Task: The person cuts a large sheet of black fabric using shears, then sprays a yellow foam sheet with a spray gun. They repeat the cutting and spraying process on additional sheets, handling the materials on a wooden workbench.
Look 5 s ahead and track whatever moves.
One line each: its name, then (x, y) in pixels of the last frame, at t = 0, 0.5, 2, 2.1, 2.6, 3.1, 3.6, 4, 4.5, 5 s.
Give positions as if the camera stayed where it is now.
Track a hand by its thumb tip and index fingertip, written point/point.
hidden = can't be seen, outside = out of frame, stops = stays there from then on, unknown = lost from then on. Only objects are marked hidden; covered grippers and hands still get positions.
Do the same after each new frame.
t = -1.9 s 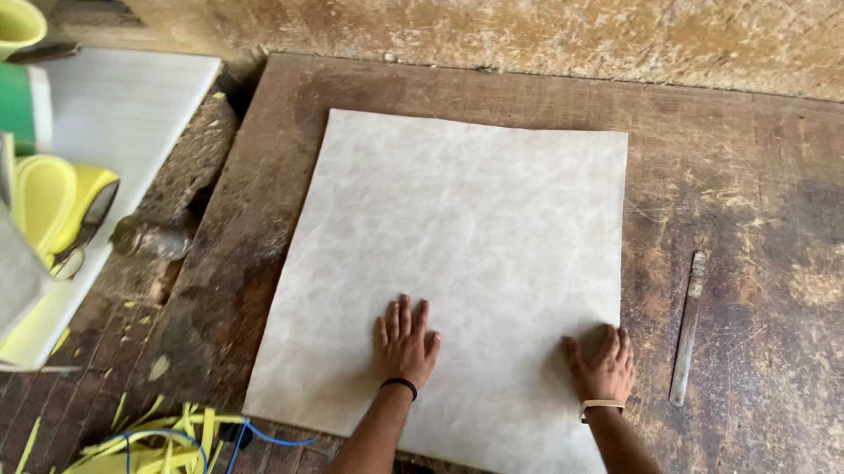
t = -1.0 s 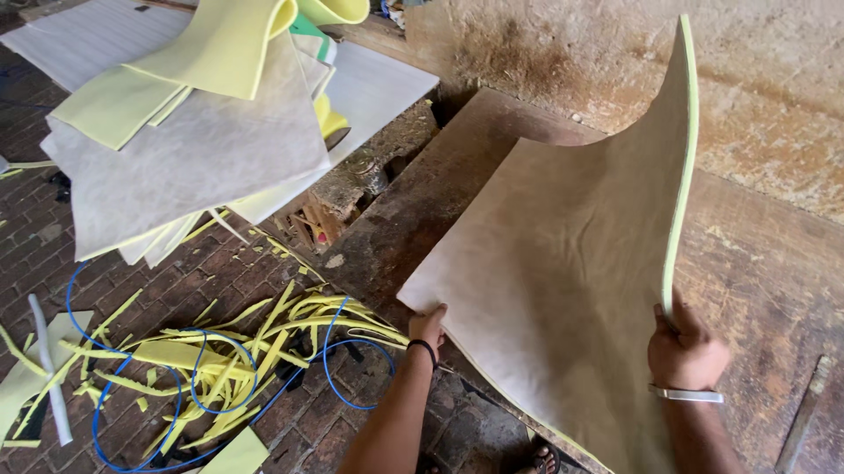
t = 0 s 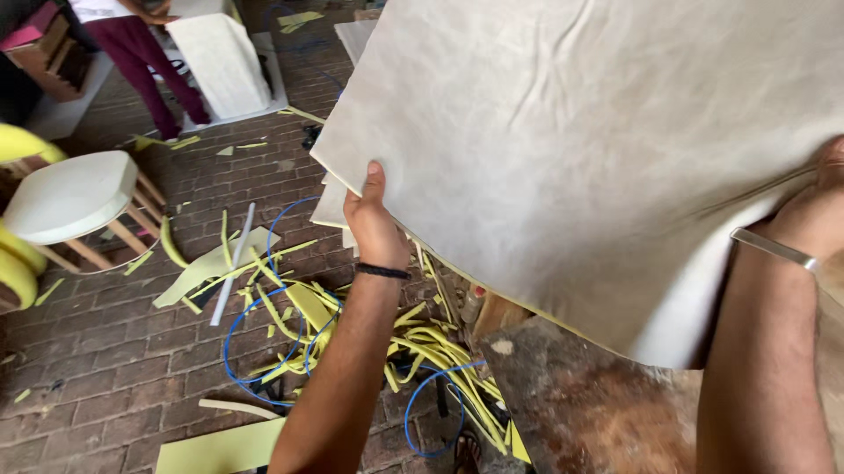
grey foam-backed upholstery sheet: (580, 158) (530, 139) (626, 303) (626, 303) (626, 303) (626, 303) (626, 303) (626, 303) (626, 303) (555, 232)
left hand: (374, 168)/(377, 153) (388, 247)/(393, 245) outside outside outside outside outside outside (527, 391)/(527, 374) (529, 183)/(522, 135)
right hand: (840, 154)/(824, 133) (655, 118)/(649, 109) outside outside outside outside outside outside outside (513, 330)/(522, 323)

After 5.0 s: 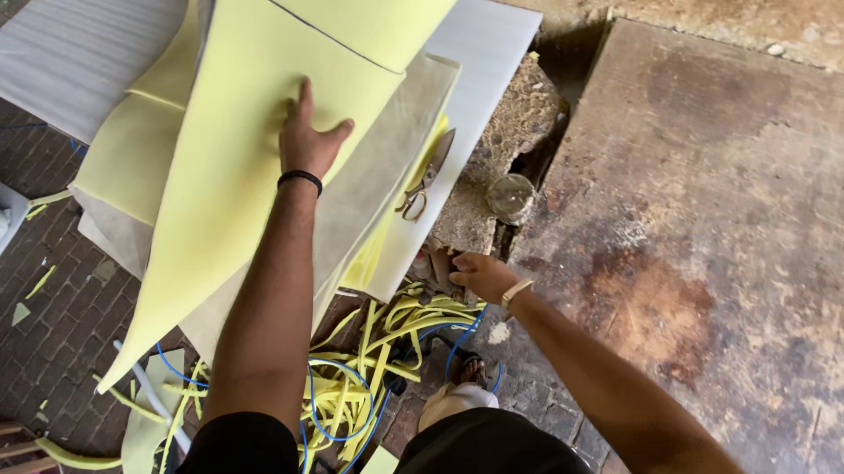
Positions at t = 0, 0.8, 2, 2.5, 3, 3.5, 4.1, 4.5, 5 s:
grey foam-backed upholstery sheet: (412, 186) (195, 156) (309, 238) (309, 238) (309, 238) (309, 238) (309, 238) hidden hidden
grey foam-backed upholstery sheet: (264, 158) (303, 158) (195, 295) (195, 295) (195, 295) hidden hidden hidden hidden
large metal shears: (427, 178) (440, 229) outside outside outside outside outside outside outside
left hand: (357, 129)/(308, 79) (381, 183)/(351, 146) (369, 423)/(370, 440) outside outside outside outside outside (634, 437)/(627, 422)
right hand: (451, 277)/(455, 259) (448, 247)/(446, 259) outside outside outside outside outside outside outside

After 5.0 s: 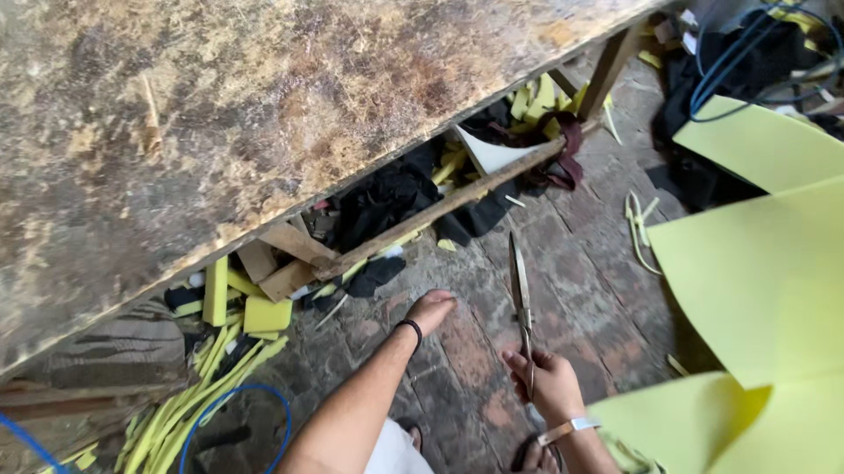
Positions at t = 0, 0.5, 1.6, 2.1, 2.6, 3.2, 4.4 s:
large metal shears: (524, 313) (516, 234) (564, 232) (554, 220) (535, 289) (628, 211) (449, 212)
small crumpled black fabric scrap: (382, 204) (404, 182) (541, 259) stops
black fabric piece: hidden hidden (454, 282) (485, 334) (499, 319) (530, 320) (456, 259)
left hand: (454, 300)/(446, 293) (417, 196)/(404, 200) (516, 321)/(516, 314) (571, 360)/(584, 360) (581, 347)/(593, 335) (534, 340)/(564, 328) (306, 188)/(298, 176)
right hand: (505, 351)/(511, 368) (510, 264)/(517, 279) (548, 256)/(549, 267) (532, 261)/(568, 260) (537, 314)/(566, 305) (611, 240)/(618, 242) (454, 242)/(471, 243)

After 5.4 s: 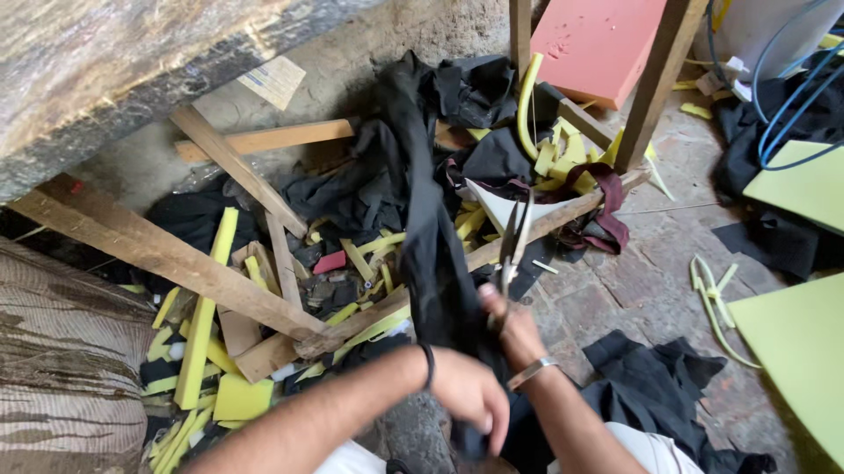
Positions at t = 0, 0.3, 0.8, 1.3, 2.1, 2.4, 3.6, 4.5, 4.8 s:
large metal shears: (509, 263) (511, 259) (528, 258) (533, 261) (483, 283) (536, 265) (440, 306) (239, 305) (205, 262)
long black fabric piece: (429, 250) (436, 261) (433, 260) (443, 246) (466, 262) (409, 275) (310, 163) stops
left hand: (482, 434)/(492, 449) (437, 342)/(449, 342) (442, 265)/(439, 250) (491, 380)/(504, 380) (485, 336)/(486, 325) (359, 263)/(354, 261) (382, 365)/(382, 354) (136, 410)/(131, 391) (157, 351)/(150, 337)
right hand: (484, 289)/(482, 310) (480, 310)/(492, 309) (502, 305)/(518, 317) (509, 303)/(511, 308) (492, 322)/(491, 336) (520, 297)/(522, 311) (444, 358)/(456, 362) (263, 346)/(279, 342) (209, 302)/(232, 298)

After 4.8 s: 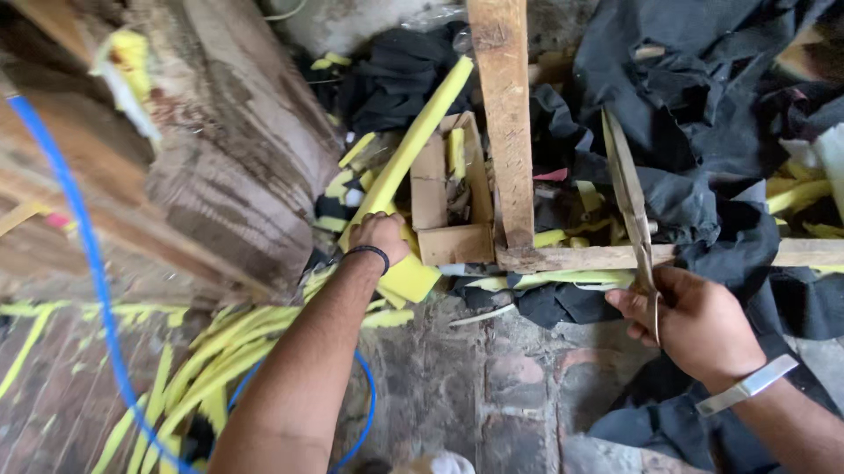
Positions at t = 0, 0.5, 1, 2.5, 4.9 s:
large metal shears: (638, 230) (551, 138) (544, 159) hidden hidden
wide black fabric piece: (396, 79) (396, 79) (409, 158) hidden hidden
left hand: (406, 245)/(400, 220) (431, 198)/(432, 182) (412, 195)/(406, 182) unknown
right hand: (611, 292)/(631, 302) (524, 197)/(554, 206) (511, 219)/(547, 224) unknown

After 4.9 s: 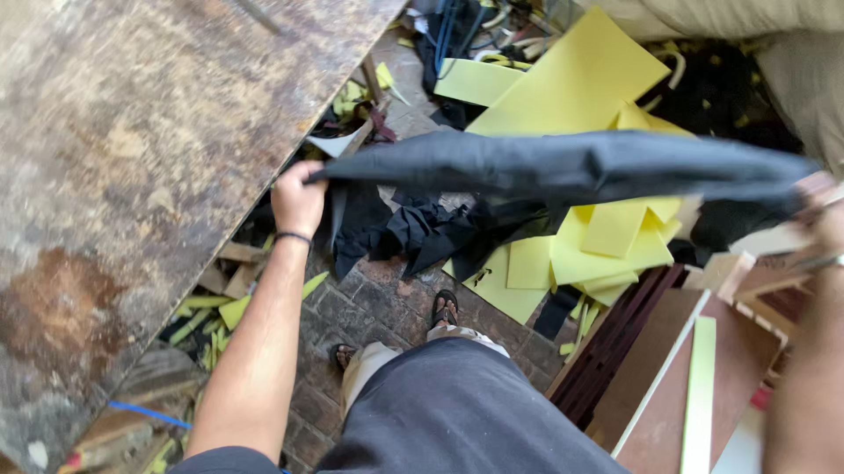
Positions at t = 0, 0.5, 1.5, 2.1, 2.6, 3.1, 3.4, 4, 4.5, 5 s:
large metal shears: hidden (280, 250) outside outside hidden hidden hidden hidden hidden hidden
wide black fabric piece: (554, 171) (344, 263) (235, 347) hidden hidden hidden hidden hidden hidden hidden
left hand: (326, 171)/(321, 164) (237, 335)/(234, 322) (159, 398)/(164, 386) outside outside outside outside outside outside outside
right hand: (811, 206)/(806, 191) (365, 259)/(377, 260) (219, 335)/(219, 314) outside outside unknown

